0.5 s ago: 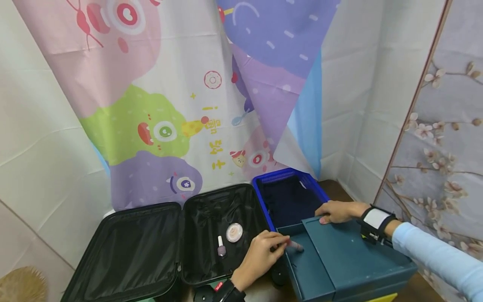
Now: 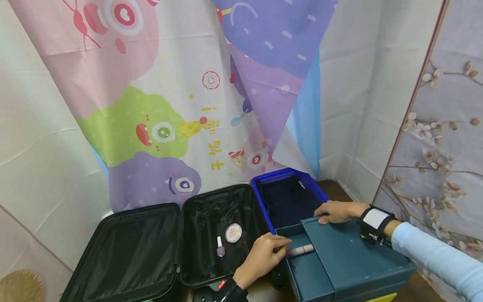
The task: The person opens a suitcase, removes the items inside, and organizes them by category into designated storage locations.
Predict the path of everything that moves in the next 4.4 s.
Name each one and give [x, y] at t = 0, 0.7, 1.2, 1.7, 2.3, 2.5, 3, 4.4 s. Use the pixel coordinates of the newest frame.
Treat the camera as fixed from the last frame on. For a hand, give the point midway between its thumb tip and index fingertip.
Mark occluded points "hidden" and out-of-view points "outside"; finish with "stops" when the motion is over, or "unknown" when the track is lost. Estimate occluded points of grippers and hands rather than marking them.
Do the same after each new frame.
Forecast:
left hand: [285, 239] [277, 236] [288, 234] [299, 232] [304, 248] [307, 265] [307, 269] [232, 241]

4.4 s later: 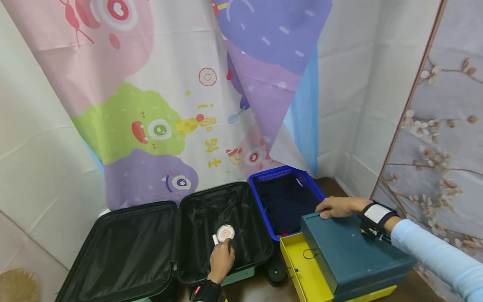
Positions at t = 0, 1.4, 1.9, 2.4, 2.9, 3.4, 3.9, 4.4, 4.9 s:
purple nail polish bottle with white cap: [216, 241] [217, 242] [224, 232] [248, 226] [275, 234] [283, 244] [290, 248] [294, 248] [297, 247]
left hand: [229, 239] [224, 245] [227, 233] [247, 226] [270, 236] [277, 243] [286, 246] [292, 249] [291, 249]

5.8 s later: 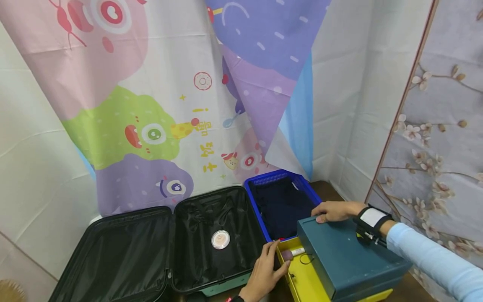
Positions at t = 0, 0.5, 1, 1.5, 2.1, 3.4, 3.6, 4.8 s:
left hand: [280, 244] [284, 243] [286, 241] [290, 250] [294, 264] [287, 283] [283, 284] [232, 231]

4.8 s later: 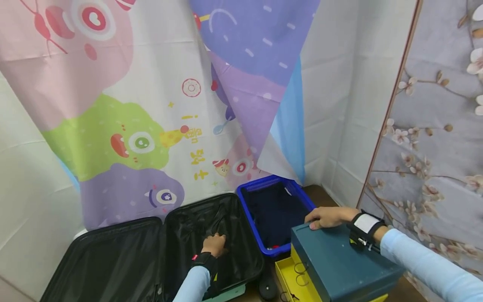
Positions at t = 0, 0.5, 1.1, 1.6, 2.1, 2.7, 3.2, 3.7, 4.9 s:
round powder compact: hidden hidden [222, 247] [237, 234] [270, 256] [291, 282] [295, 282] [299, 283] [302, 281]
left hand: [225, 240] [221, 247] [221, 241] [237, 231] [269, 255] [292, 284] stops

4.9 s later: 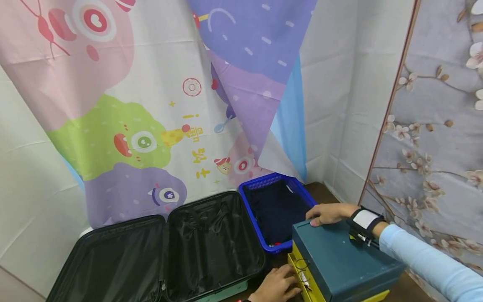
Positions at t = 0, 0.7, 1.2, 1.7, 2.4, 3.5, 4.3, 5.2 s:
teal and yellow drawer box: [344, 260] [342, 260] [344, 260] [354, 253] [372, 241] [365, 213] [355, 203] [345, 194]
left hand: [295, 281] [273, 261] [267, 265] stops
right hand: [302, 223] [308, 220] [303, 219] [306, 212] [325, 226] [333, 209] [327, 200] [343, 197]

